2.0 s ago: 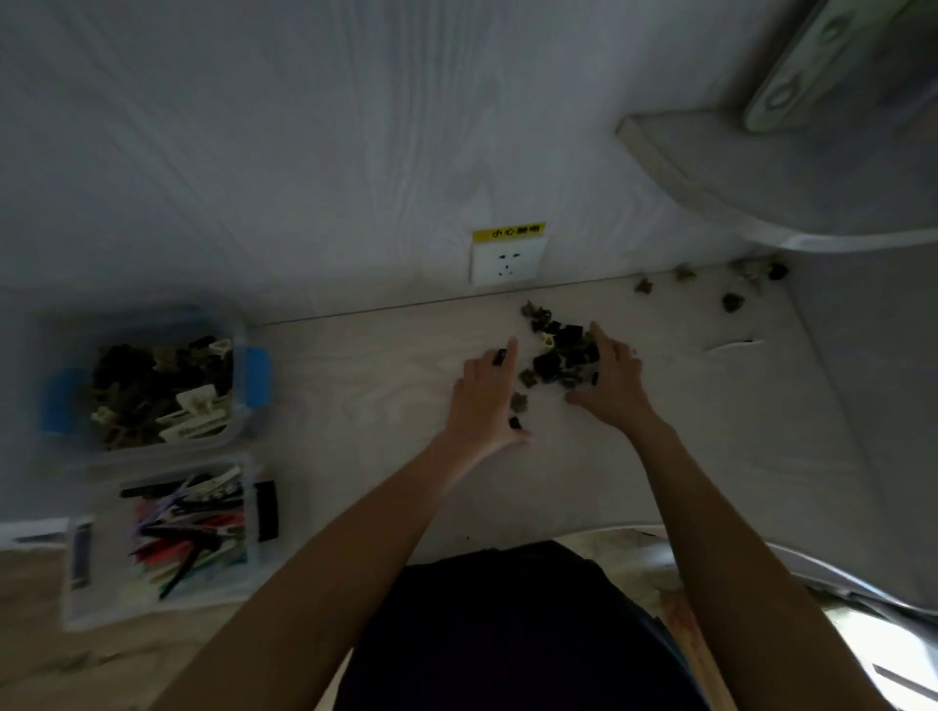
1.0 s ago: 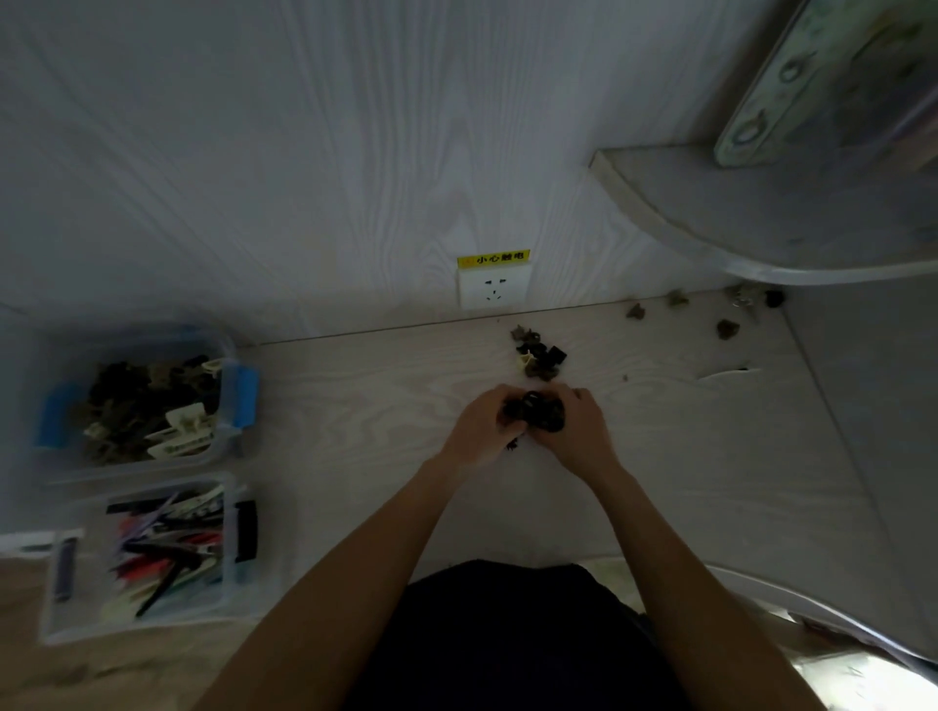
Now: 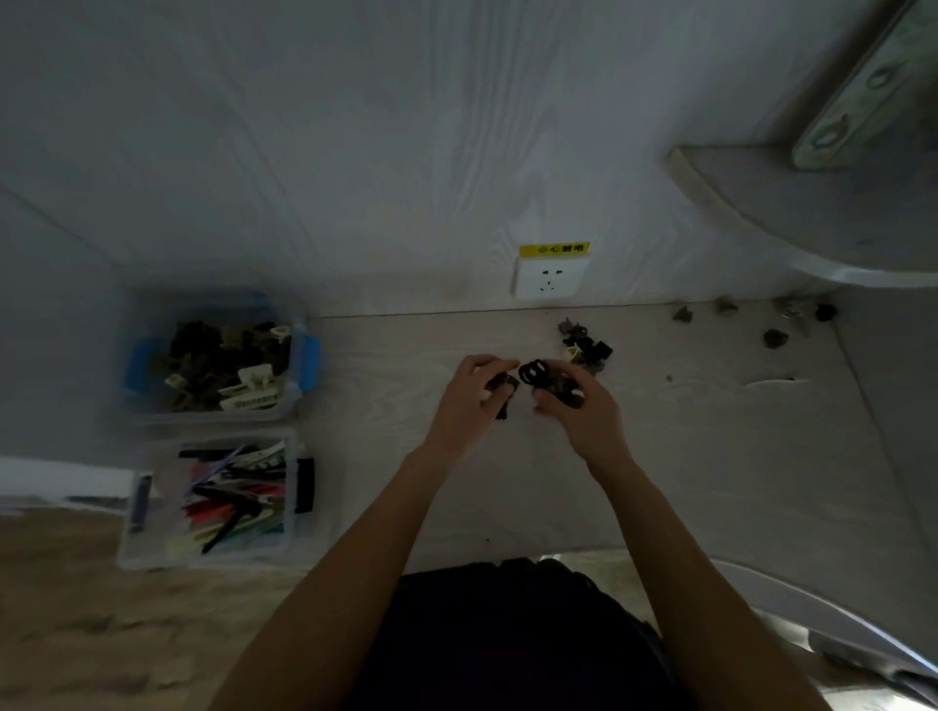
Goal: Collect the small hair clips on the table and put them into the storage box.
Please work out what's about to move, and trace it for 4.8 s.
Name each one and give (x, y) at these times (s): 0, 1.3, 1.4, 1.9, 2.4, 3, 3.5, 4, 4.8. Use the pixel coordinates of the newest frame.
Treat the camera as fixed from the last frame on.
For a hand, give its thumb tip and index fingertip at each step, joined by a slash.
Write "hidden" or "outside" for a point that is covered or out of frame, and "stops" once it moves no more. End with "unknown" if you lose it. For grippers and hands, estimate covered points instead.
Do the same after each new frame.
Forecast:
bunch of black, brown and cream claw clips: (585, 346) (585, 346) (585, 346) (585, 346) (588, 349) (596, 351) (589, 355) (583, 372) (528, 396)
silver butterfly hair clip: (793, 311) (793, 311) (793, 311) (793, 311) (793, 311) (660, 334) (612, 353) (606, 382) (561, 403)
thin white hair clip: (775, 381) (775, 381) (775, 381) (775, 381) (775, 381) (697, 410) (662, 421) stops
left hand: (504, 382)/(514, 360) (242, 340)/(251, 325) (305, 341)/(323, 329) (590, 415)/(569, 343) (613, 366)/(585, 325) (617, 368)/(595, 330) (607, 357)/(590, 324) (597, 359)/(587, 326) (533, 433)/(511, 380)
right hand: (537, 390)/(542, 364) (319, 348)/(306, 331) (402, 368)/(390, 350) (697, 429)/(709, 405) (805, 336)/(812, 318) (678, 353)/(667, 334) (630, 340)/(608, 337) (656, 394)/(657, 365) (604, 436)/(622, 398)

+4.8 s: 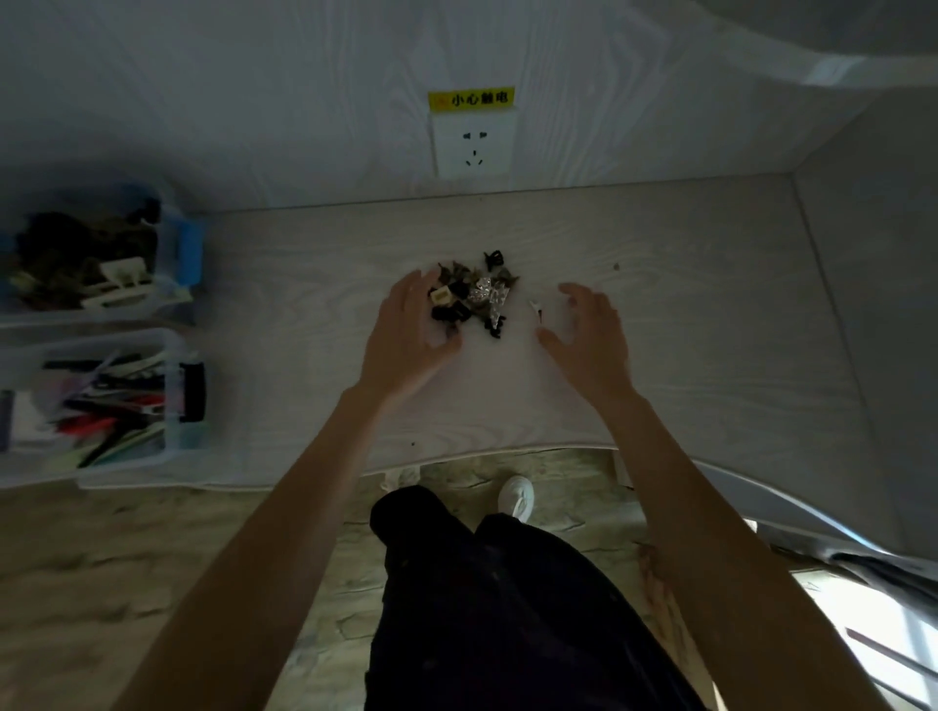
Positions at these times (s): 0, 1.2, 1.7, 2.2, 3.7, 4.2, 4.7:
silver butterfly hair clip: (491, 295) (188, 216) (148, 262) stops
thin white hair clip: (538, 312) (356, 260) (70, 335) (70, 277) hidden hidden hidden
left hand: (459, 329)/(435, 271) (137, 208)/(146, 192) outside outside (214, 255)/(225, 218) (470, 346)/(453, 240) (469, 308)/(466, 280)
right hand: (539, 330)/(560, 287) (351, 276)/(354, 239) (107, 342)/(91, 331) (56, 281)/(47, 258) (357, 282)/(357, 255) (482, 335)/(536, 253) (459, 319)/(485, 279)

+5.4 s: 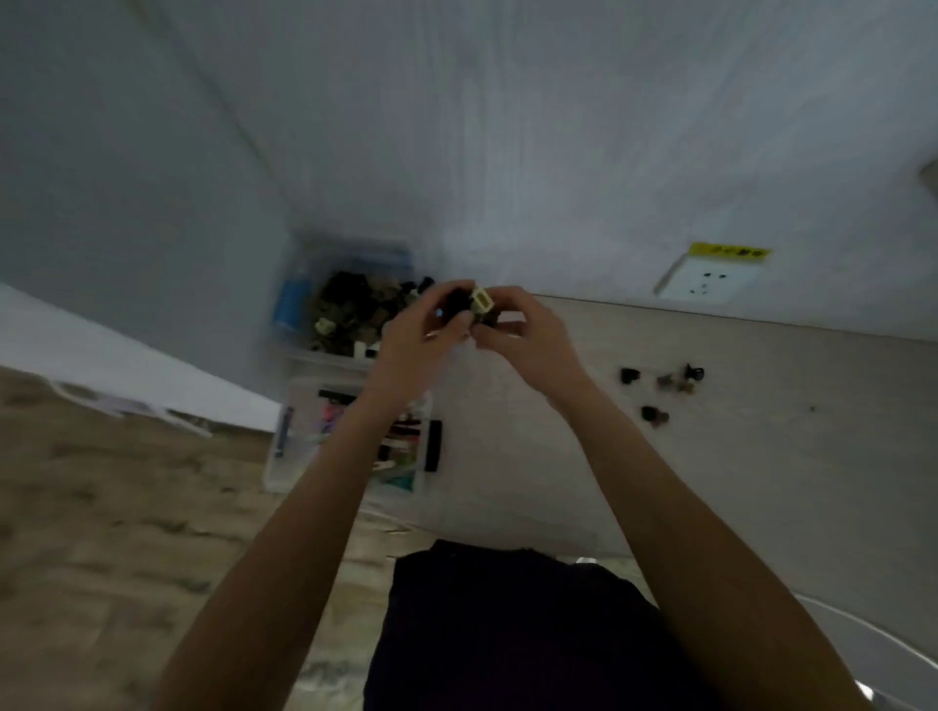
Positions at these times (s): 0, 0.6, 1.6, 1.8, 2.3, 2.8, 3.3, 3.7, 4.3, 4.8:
bunch of black, brown and cream claw clips: (469, 306) (361, 300) hidden hidden hidden hidden hidden hidden hidden hidden
small bunch of black and brown claw clips: (667, 387) (667, 387) (675, 403) (676, 407) (678, 400) (582, 381) (562, 372) (355, 297) hidden hidden
left hand: (467, 312)/(472, 287) (344, 327)/(337, 294) (661, 425)/(676, 379) (669, 417)/(671, 401) (660, 397)/(665, 387) (543, 376)/(544, 358) (533, 361)/(534, 338) (332, 333)/(323, 300) (328, 326)/(337, 294) (364, 322)/(374, 308)
right hand: (473, 334)/(477, 303) (399, 290)/(398, 259) (648, 415)/(682, 390) (662, 418)/(682, 399) (660, 400)/(675, 391) (612, 390)/(619, 377) (584, 390)/(588, 386) (366, 272)/(370, 269) (402, 336)/(400, 298) (398, 324)/(401, 318)

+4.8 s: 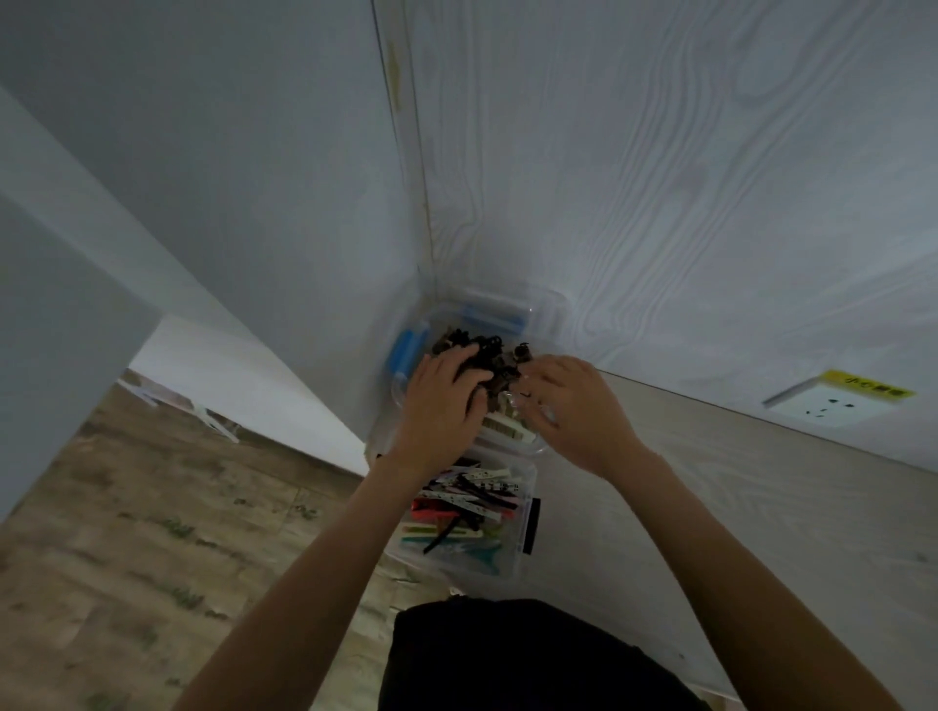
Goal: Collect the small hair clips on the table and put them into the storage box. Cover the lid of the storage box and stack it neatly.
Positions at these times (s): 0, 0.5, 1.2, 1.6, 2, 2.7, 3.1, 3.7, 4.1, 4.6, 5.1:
clear storage box with blue latches: (478, 381) (478, 381) (478, 381) (478, 381) (485, 395) (529, 386) (537, 385) (534, 410) stops
clear lid with blue handle: (494, 311) (494, 311) (510, 312) (496, 375) (486, 374) (531, 366) (539, 366) stops
clear storage box with black latches: (462, 513) (462, 513) (462, 513) (462, 513) (462, 513) (462, 513) (462, 513) (462, 513) (445, 512) (442, 528) (474, 526)
clear lid with bear sticker: hidden hidden hidden hidden hidden hidden hidden hidden (504, 581) (591, 594) (649, 571)
left hand: (486, 387)/(487, 370) (456, 393)/(463, 376) (436, 356)/(390, 315) (439, 377)/(407, 336) (437, 388)/(404, 346) (466, 366)/(459, 341) (474, 364)/(454, 339) (429, 422)/(420, 387) (376, 492)/(375, 455) (363, 509)/(362, 472) (406, 505)/(400, 471)
right hand: (521, 396)/(516, 387) (585, 309)/(579, 285) (595, 338)/(596, 333) (533, 478)/(540, 447) (544, 410)/(569, 384) (585, 408)/(602, 369) (595, 411)/(625, 397) (592, 469)/(611, 443) (484, 610)/(544, 499) (569, 662)/(618, 536) (612, 641)/(670, 543)

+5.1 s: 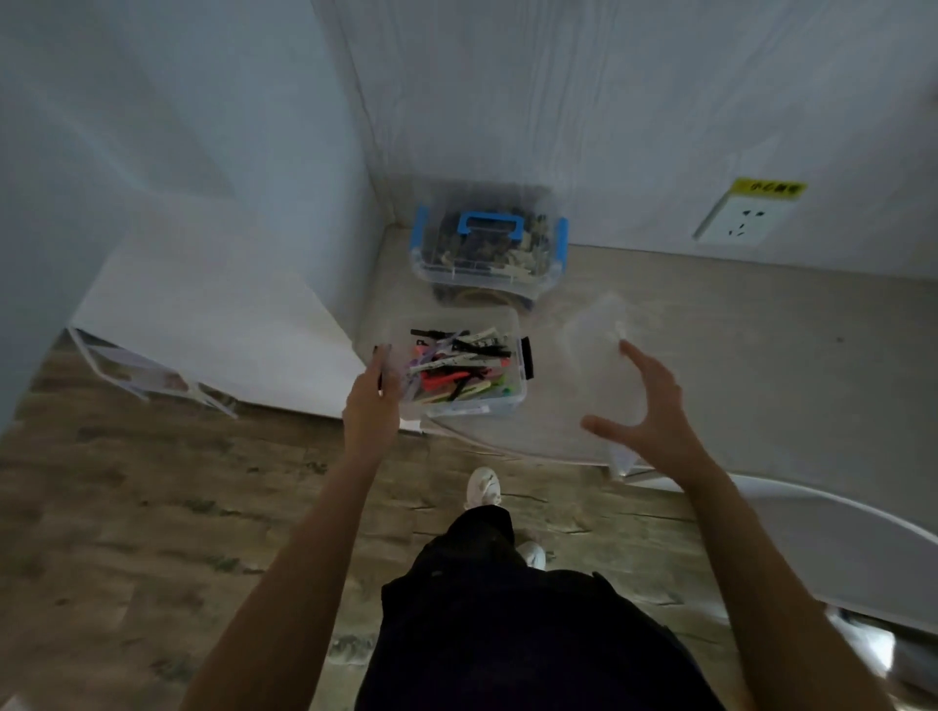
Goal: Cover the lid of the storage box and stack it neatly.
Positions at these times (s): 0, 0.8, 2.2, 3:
clear storage box with blue latches: (488, 248) (488, 248) (488, 248) (415, 250)
clear storage box with black latches: (456, 367) (482, 377) (486, 216) (416, 201)
clear lid with bear sticker: (604, 362) (486, 363) (488, 189) (418, 174)
left hand: (395, 363)/(385, 343) (430, 374)/(415, 352) (421, 202)/(417, 170) (384, 257)/(359, 242)
right hand: (580, 417)/(619, 342) (516, 353)/(540, 308) (541, 212)/(561, 184) (476, 200)/(500, 173)

